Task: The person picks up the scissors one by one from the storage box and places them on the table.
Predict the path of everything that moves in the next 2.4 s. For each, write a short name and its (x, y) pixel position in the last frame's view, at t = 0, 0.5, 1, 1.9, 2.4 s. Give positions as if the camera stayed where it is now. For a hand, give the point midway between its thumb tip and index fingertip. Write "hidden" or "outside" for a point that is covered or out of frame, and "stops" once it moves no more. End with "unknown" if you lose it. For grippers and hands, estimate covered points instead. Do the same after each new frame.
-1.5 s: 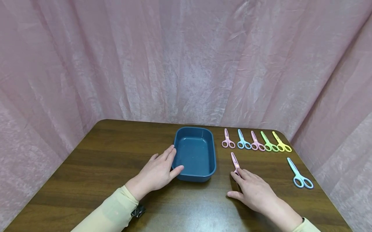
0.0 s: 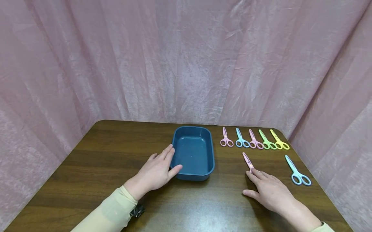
pink scissors: (251, 166) (259, 166) (269, 167) (277, 166) hidden
right hand: (242, 181) (251, 182) (259, 180) (266, 178) unknown

